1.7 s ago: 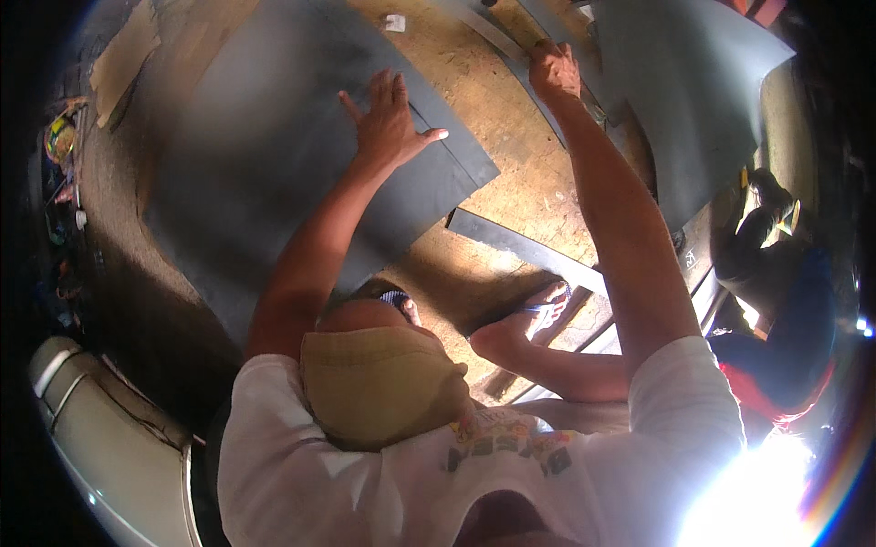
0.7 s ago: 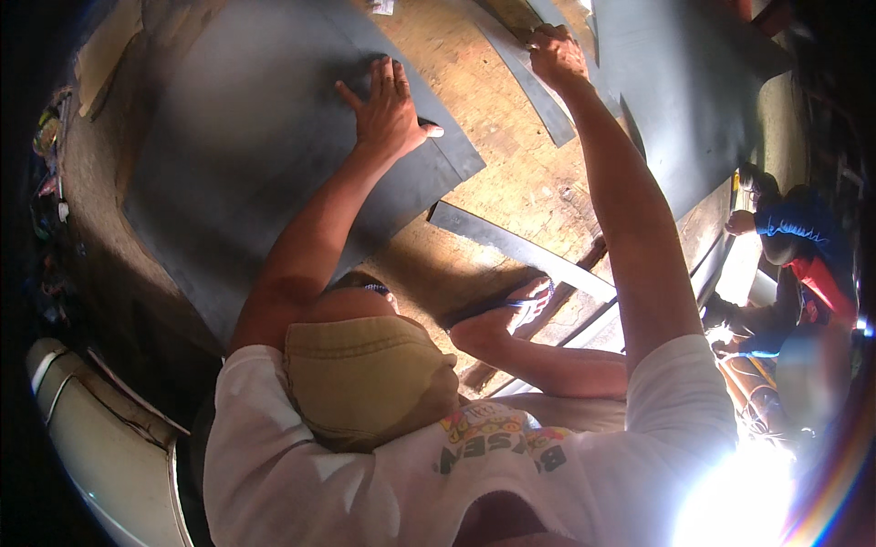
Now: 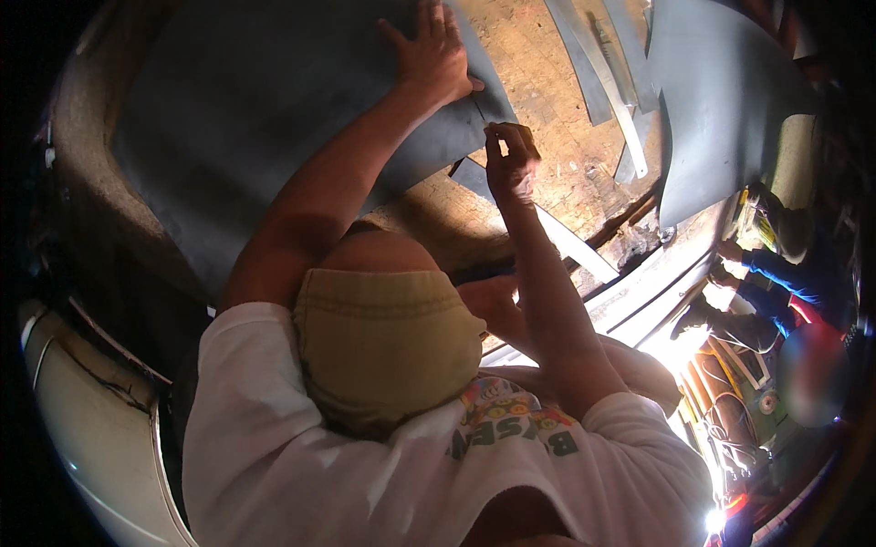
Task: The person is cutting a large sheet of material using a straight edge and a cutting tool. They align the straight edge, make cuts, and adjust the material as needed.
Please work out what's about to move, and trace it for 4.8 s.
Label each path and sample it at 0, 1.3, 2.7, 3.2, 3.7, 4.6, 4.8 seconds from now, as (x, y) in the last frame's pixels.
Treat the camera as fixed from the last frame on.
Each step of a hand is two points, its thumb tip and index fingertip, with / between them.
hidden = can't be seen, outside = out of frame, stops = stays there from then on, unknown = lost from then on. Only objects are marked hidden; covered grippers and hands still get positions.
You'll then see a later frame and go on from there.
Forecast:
gray rubber strip: (489, 79) (489, 79) outside outside outside outside outside
left hand: (476, 79)/(449, 9) (482, 69)/(449, 9) outside outside outside outside outside
right hand: (492, 132)/(493, 128) (535, 111)/(540, 105) outside outside outside outside outside

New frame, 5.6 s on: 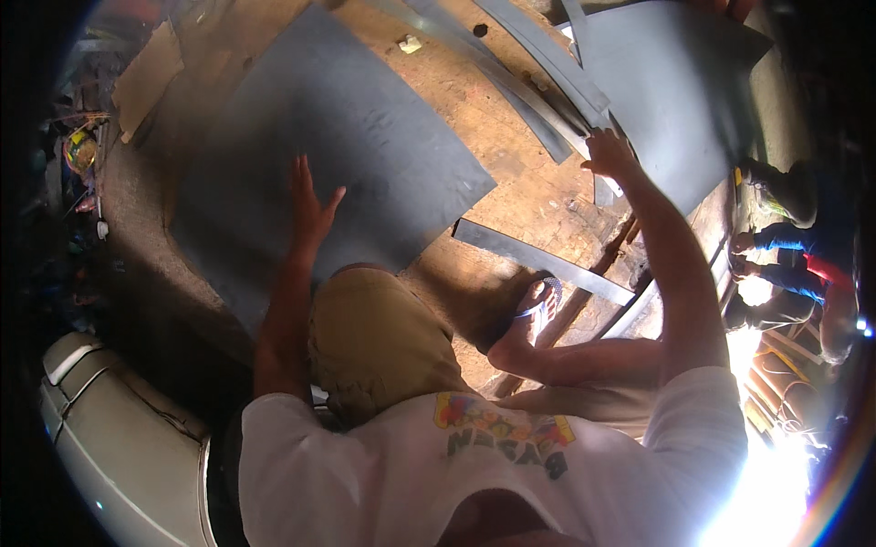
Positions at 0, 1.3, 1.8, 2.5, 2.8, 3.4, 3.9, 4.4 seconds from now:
long steel ruler: (506, 75) (464, 80) (405, 143) (410, 132) (417, 146) (411, 137) (396, 120) (413, 143)
left hand: (339, 184)/(301, 152) (429, 234)/(408, 182) (388, 105)/(380, 110) (382, 87)/(350, 69) (378, 88)/(348, 69) (381, 90)/(345, 70) (378, 87)/(348, 69) (375, 86)/(339, 70)
right hand: (582, 166)/(588, 145) (559, 192)/(569, 183) (505, 264)/(515, 249) (495, 251)/(502, 226) (494, 249)/(499, 227) (495, 244)/(499, 222) stops

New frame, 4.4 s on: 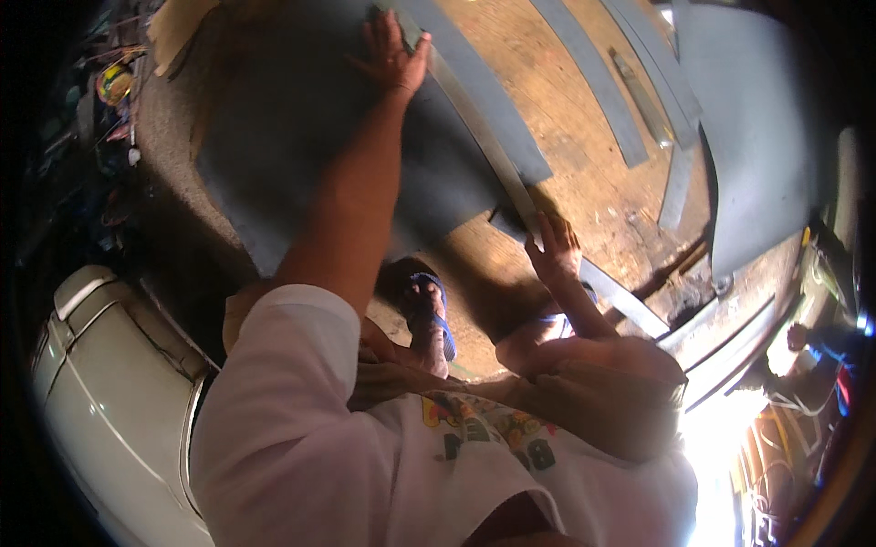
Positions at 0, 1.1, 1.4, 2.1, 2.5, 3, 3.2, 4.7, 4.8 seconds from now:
long steel ruler: (463, 107) (446, 67) (468, 101) (444, 59) (445, 62) (447, 64) (446, 64) (463, 89) (464, 90)
right hand: (532, 235)/(542, 212) (563, 276)/(561, 221) (548, 236)/(568, 203) (531, 221)/(544, 199) (534, 219)/(545, 199) (535, 220)/(544, 199) (534, 220)/(545, 199) (527, 216)/(539, 195) (527, 216)/(539, 195)

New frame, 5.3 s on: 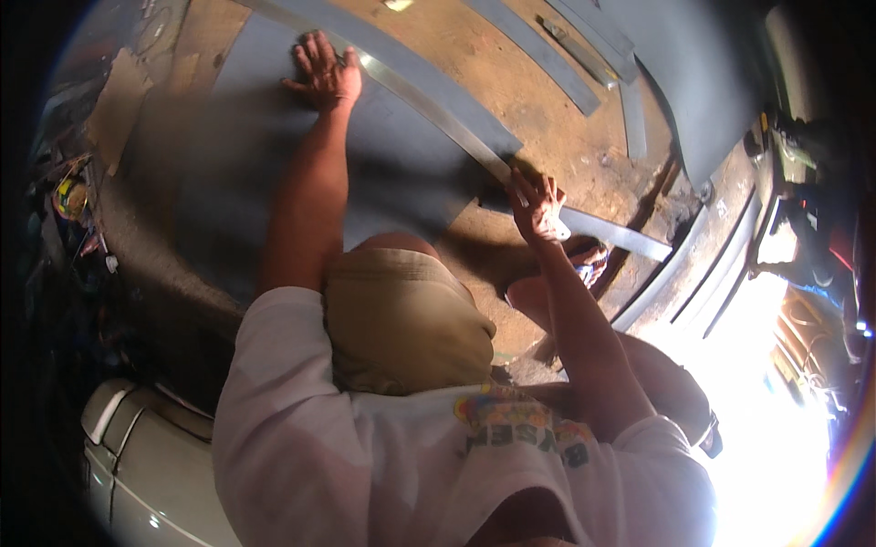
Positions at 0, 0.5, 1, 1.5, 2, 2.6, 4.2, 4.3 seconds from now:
utility knife: (578, 52) (578, 52) (578, 52) (578, 52) (578, 52) (578, 52) (297, 1) outside
right hand: (512, 193)/(516, 171) (510, 195)/(515, 171) (510, 195)/(515, 173) (509, 194)/(514, 171) (508, 194)/(516, 170) (597, 105)/(605, 83) (304, 13)/(308, 1) (302, 12)/(306, 1)

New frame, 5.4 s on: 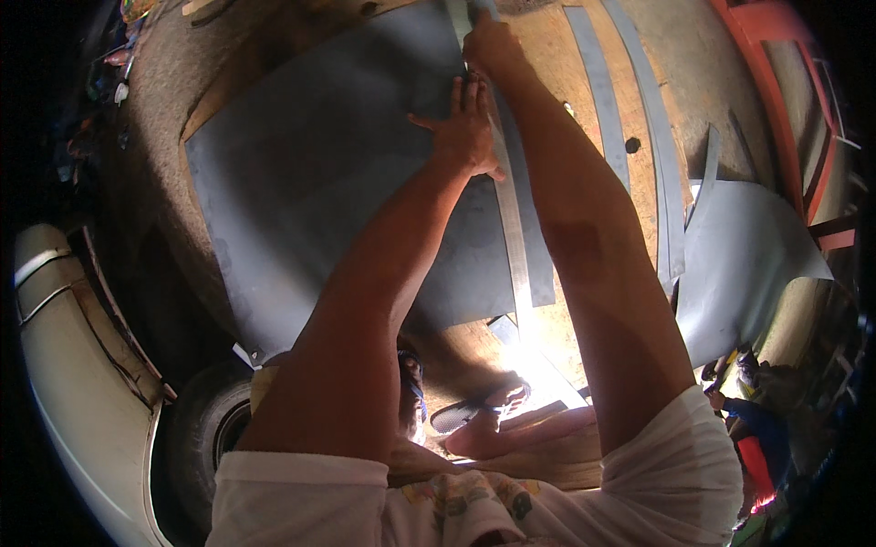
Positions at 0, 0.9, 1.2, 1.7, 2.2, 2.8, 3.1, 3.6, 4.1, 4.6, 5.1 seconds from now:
utility knife: (482, 19) (506, 84) (516, 113) (526, 170) (529, 221) (528, 222) (529, 223) (535, 275) (535, 275) (540, 328) (554, 345)
left hand: (497, 172)/(478, 85) (500, 168)/(493, 86) (494, 148)/(483, 81) unknown
right hand: (470, 41)/(480, 21) (490, 100)/(501, 80) (499, 140)/(512, 112) (523, 195)/(526, 165) (529, 243)/(534, 215) (526, 236)/(532, 208) (526, 240)/(533, 210) (533, 290)/(540, 262) (533, 288)/(541, 261) (533, 345)/(543, 319) (548, 358)/(557, 327)

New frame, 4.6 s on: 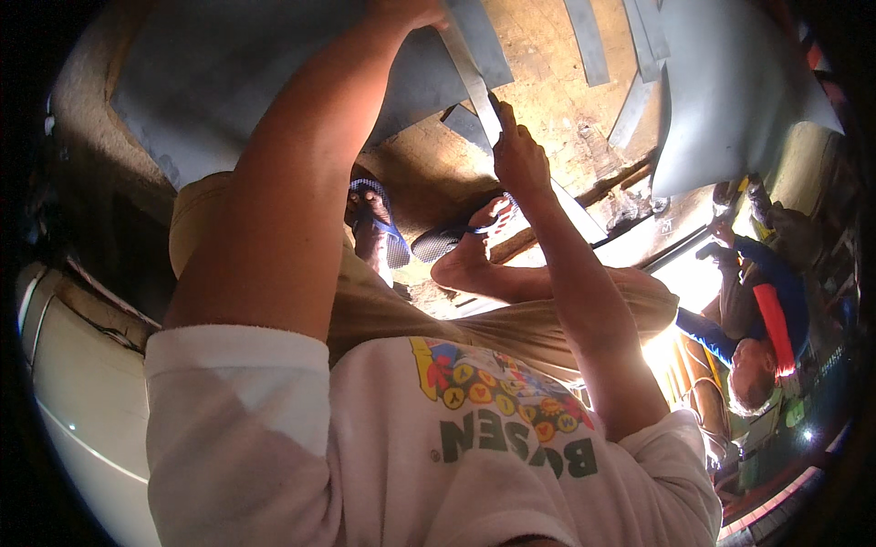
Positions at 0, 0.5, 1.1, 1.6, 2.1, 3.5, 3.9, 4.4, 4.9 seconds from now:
long steel ruler: (457, 48) (457, 48) outside outside (433, 31) stops
utility knife: (498, 109) (521, 126) (569, 16) (557, 26) stops
gray rubber strip: (479, 36) (479, 36) (479, 36) (479, 36) outside outside (524, 82) (569, 213) (582, 291)
left hand: (439, 14)/outside (448, 28)/outside outside outside outside outside outside outside outside
right hand: (503, 141)/(506, 109) (524, 154)/(526, 116) (561, 35)/(578, 8) outside unknown

